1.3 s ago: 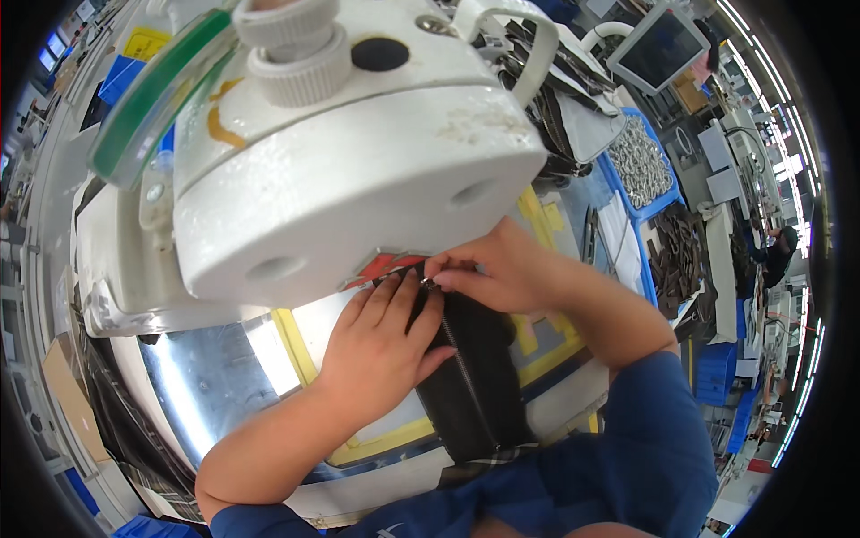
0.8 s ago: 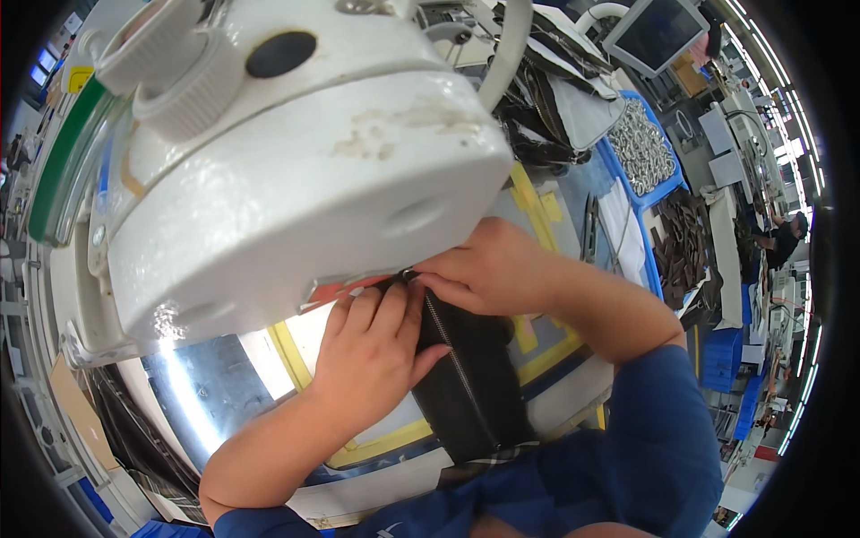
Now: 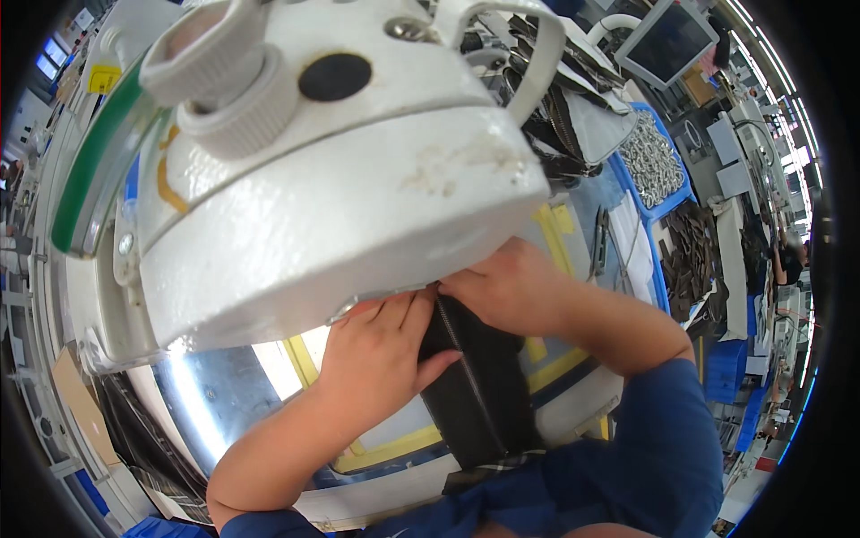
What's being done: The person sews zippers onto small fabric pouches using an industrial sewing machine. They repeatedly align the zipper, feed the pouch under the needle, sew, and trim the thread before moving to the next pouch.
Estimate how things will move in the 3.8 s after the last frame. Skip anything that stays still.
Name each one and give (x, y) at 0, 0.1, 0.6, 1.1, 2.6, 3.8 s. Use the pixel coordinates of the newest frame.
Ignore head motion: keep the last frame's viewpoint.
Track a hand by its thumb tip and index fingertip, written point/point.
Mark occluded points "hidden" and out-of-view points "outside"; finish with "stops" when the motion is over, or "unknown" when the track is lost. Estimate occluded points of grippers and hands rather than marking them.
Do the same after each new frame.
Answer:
long black zippered fabric panel with plaid end: (469, 374) (468, 372) (467, 369) (466, 369) (438, 387) (438, 395)
left hand: (448, 361)/(427, 285) (448, 361)/(429, 286) (439, 357)/(420, 295) (441, 346)/(424, 284) (434, 358)/(385, 283) (439, 378)/(382, 282)
right hand: (459, 290)/(436, 265) (454, 290)/(438, 269) (455, 288)/(441, 272) (449, 282)/(440, 269) (421, 323)/(410, 268) (417, 358)/(409, 268)

